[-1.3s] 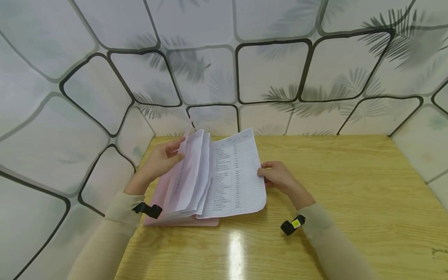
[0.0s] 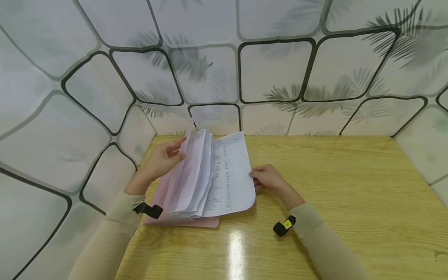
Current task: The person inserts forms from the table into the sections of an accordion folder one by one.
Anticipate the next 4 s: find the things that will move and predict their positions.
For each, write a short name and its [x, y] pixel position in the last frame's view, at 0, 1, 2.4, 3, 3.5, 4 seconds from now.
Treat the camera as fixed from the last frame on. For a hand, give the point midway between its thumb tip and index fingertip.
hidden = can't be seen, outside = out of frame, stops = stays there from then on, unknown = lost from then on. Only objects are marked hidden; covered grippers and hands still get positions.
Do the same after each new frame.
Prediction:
white printed form: [222, 176] [216, 179] [213, 179] [211, 178] stops
right hand: [248, 175] [235, 181] [221, 182] [216, 181] [212, 182] [211, 183]

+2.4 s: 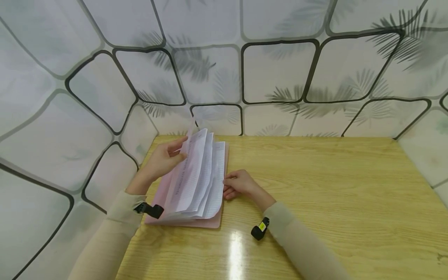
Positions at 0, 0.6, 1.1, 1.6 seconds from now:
right hand: [223, 182] [218, 181] [213, 182] [213, 183]

